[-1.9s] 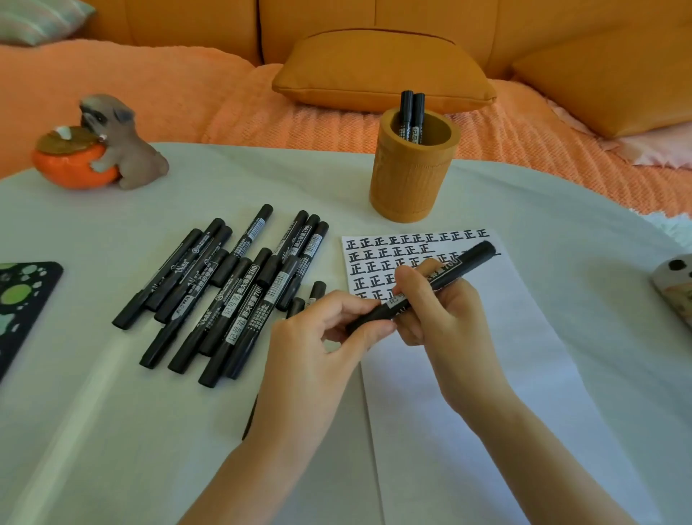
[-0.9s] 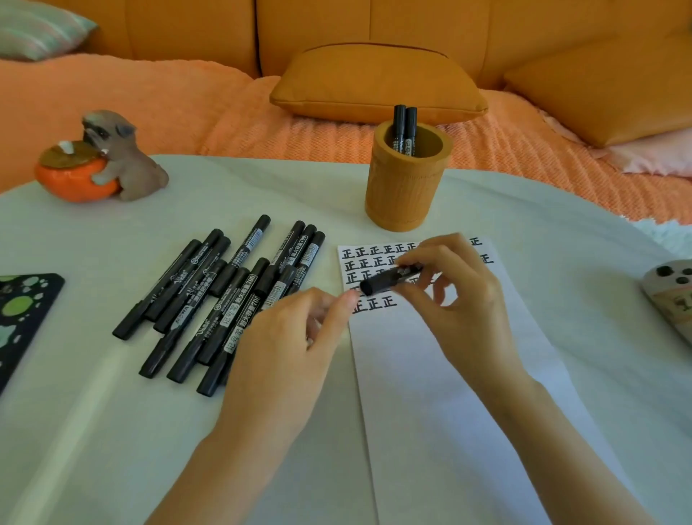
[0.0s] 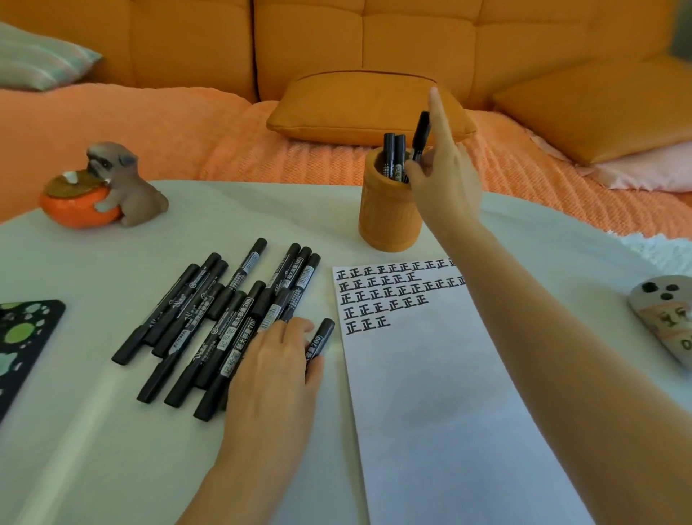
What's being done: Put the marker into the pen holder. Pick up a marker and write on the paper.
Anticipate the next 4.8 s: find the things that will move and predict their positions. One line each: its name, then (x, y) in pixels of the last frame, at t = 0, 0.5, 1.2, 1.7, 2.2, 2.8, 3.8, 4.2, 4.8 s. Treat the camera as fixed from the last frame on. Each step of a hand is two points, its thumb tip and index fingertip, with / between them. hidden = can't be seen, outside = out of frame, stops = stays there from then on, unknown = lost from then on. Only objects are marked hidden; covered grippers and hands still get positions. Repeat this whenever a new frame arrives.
black marker: (418, 149) (399, 159) stops
black marker: (316, 345) (329, 327) (373, 320) (383, 324) (383, 332) (459, 287) (444, 297) stops
left hand: (322, 350)/(318, 319) (340, 332)/(338, 308) (368, 342)/(367, 345) (380, 349)/(375, 364) (386, 350)/(382, 353) (372, 366)/(375, 353) (369, 370)/(372, 361) stops
right hand: (412, 157)/(439, 89) (403, 170)/(408, 144) (396, 282)/(371, 310) (386, 294)/(387, 320) (377, 302)/(391, 324) (421, 267)/(426, 288) (411, 281)/(430, 311) (419, 284)/(437, 312) (419, 290)/(434, 308)

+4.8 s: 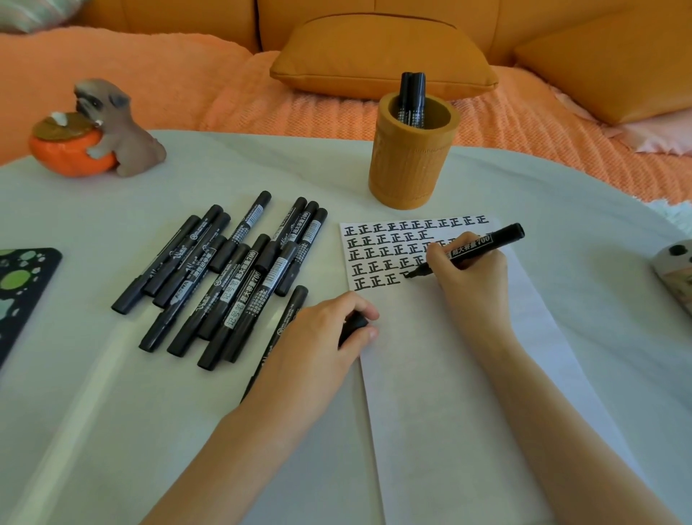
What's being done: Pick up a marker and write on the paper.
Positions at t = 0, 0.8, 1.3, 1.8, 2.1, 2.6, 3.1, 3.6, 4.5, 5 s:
black marker: (465, 252) (464, 252) (466, 252) (462, 253) (463, 253) (460, 254) (471, 252) (464, 255) (419, 278) (381, 268)
black marker: (275, 342) (275, 342) (275, 342) (275, 342) (275, 342) (275, 342) (275, 342) (275, 342) (275, 342) (283, 329)
left hand: (378, 324)/(382, 317) (379, 323)/(382, 314) (379, 323)/(382, 314) (379, 323)/(382, 314) (381, 323)/(384, 315) (379, 323)/(382, 313) (380, 324)/(383, 316) (392, 316)/(366, 295) (401, 311)/(390, 301) (368, 281)/(364, 281)
right hand: (432, 246)/(448, 266) (432, 242)/(448, 267) (433, 243)/(446, 267) (430, 244)/(446, 270) (431, 250)/(444, 268) (428, 248)/(441, 269) (442, 251)/(454, 261) (438, 225)/(430, 255) (397, 259)/(407, 296) (418, 228)/(416, 293)

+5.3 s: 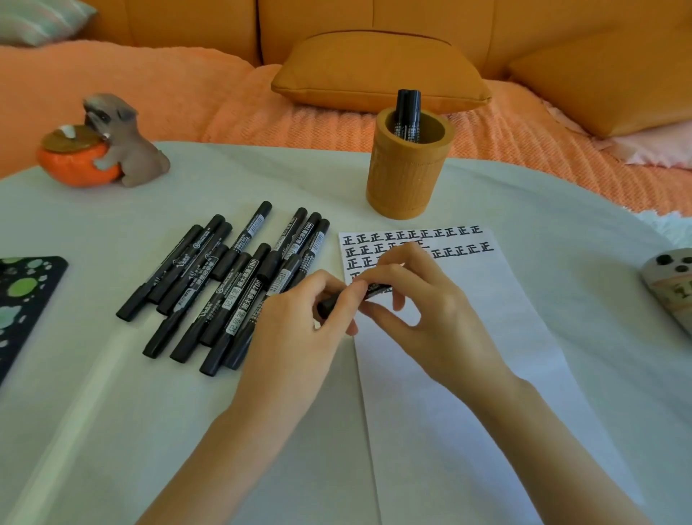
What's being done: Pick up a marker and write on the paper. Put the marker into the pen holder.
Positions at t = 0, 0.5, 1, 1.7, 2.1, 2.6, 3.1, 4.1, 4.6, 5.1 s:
black marker: (355, 296) (450, 149) (454, 76) (415, 117) stops
black marker: (287, 328) (293, 318) (302, 324) (327, 294) (354, 290) (386, 288) (392, 287) (477, 256) (478, 260) (473, 261)
left hand: (371, 282)/(362, 309) (313, 306)/(292, 305) (307, 316)/(300, 293) (337, 298)/(337, 283) (368, 295)/(365, 270) (375, 303)/(383, 314) (393, 302)/(397, 306) (379, 342)/(385, 332) stops
right hand: (364, 298)/(361, 278) (441, 144)/(458, 119) (463, 71)/(514, 15) (418, 127)/(448, 67) (351, 259)/(358, 297) (389, 261)/(387, 279) (406, 257)/(401, 280) (439, 239)/(448, 268) (444, 248)/(451, 269) (440, 248)/(451, 273)

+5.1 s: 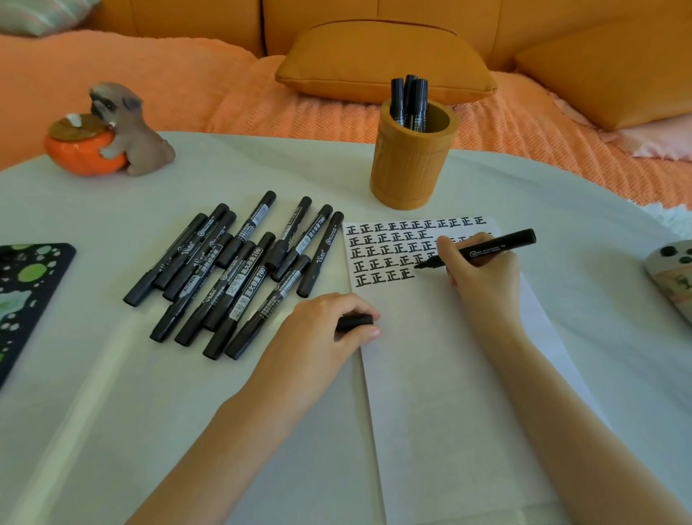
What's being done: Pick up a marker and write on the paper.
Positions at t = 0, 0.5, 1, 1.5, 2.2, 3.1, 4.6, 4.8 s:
black marker: (476, 250) (474, 250) (477, 250) (480, 252) (476, 252) (475, 252) (455, 263) (423, 275)
left hand: (383, 327)/(387, 316) (382, 327)/(387, 315) (382, 327)/(387, 317) (382, 328)/(387, 318) (383, 327)/(387, 315) (382, 327)/(387, 317) (388, 299)/(371, 285) (395, 302)/(376, 285)
right hand: (444, 238)/(454, 263) (442, 238)/(453, 265) (445, 239)/(454, 260) (448, 244)/(458, 261) (444, 240)/(453, 261) (443, 244)/(454, 261) (428, 241)/(456, 267) (407, 249)/(428, 282)

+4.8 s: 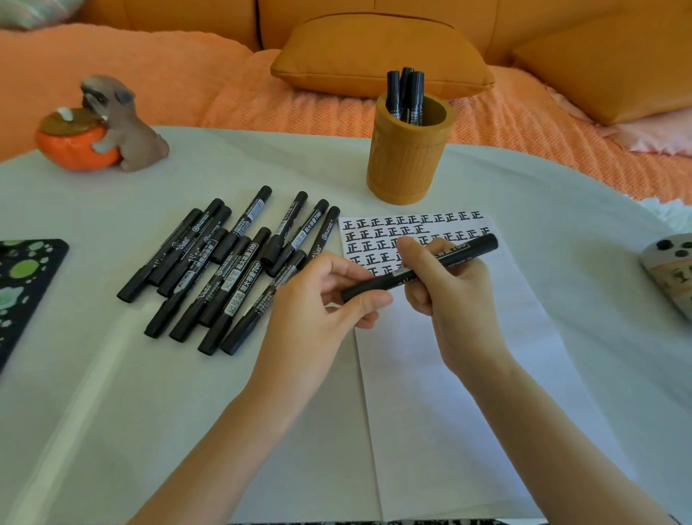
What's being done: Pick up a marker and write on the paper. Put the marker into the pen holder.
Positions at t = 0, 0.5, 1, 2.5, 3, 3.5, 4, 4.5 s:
black marker: (419, 268) (415, 271) (388, 258) (433, 88) (388, 89) (399, 77) (393, 94) (393, 94)
black marker: (322, 235) (322, 235) (322, 235) (322, 235) (322, 235) (322, 235) (324, 239) (360, 222)
left hand: (391, 296)/(372, 279) (391, 294)/(377, 287) (366, 266)/(369, 266) (321, 270)/(323, 247) (325, 268)/(325, 242) (325, 268)/(325, 240) (315, 272)/(314, 239) (342, 262)/(341, 224)
right hand: (403, 243)/(424, 276) (397, 260)/(412, 288) (414, 218)/(394, 296) (434, 85)/(453, 21) (407, 97)/(415, 37) (405, 84)/(407, 22) (422, 94)/(445, 35) (366, 200)/(362, 228)

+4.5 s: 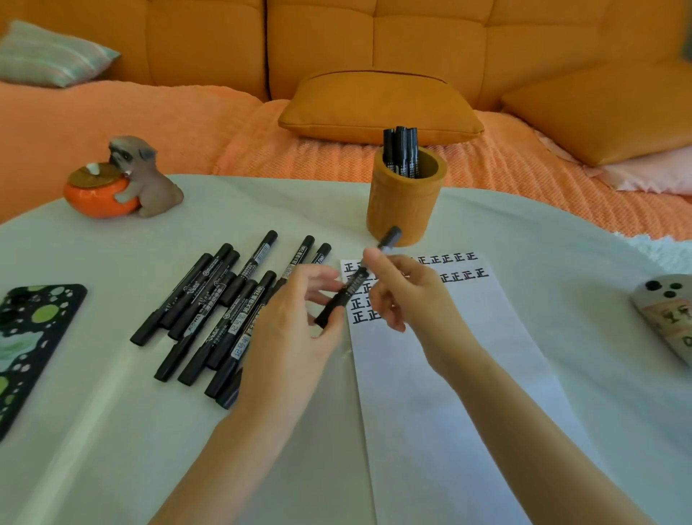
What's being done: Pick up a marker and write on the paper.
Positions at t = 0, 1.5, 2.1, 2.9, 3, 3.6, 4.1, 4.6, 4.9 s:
black marker: (358, 277) (419, 311) (496, 281) (478, 285) stops
left hand: (342, 307)/(341, 273) (401, 329)/(390, 328) (385, 364)/(386, 351) stops
right hand: (365, 251)/(361, 274) (408, 288)/(415, 320) (457, 263)/(466, 294) (443, 271)/(459, 297) (441, 272)/(457, 298) (450, 274)/(458, 294) stops

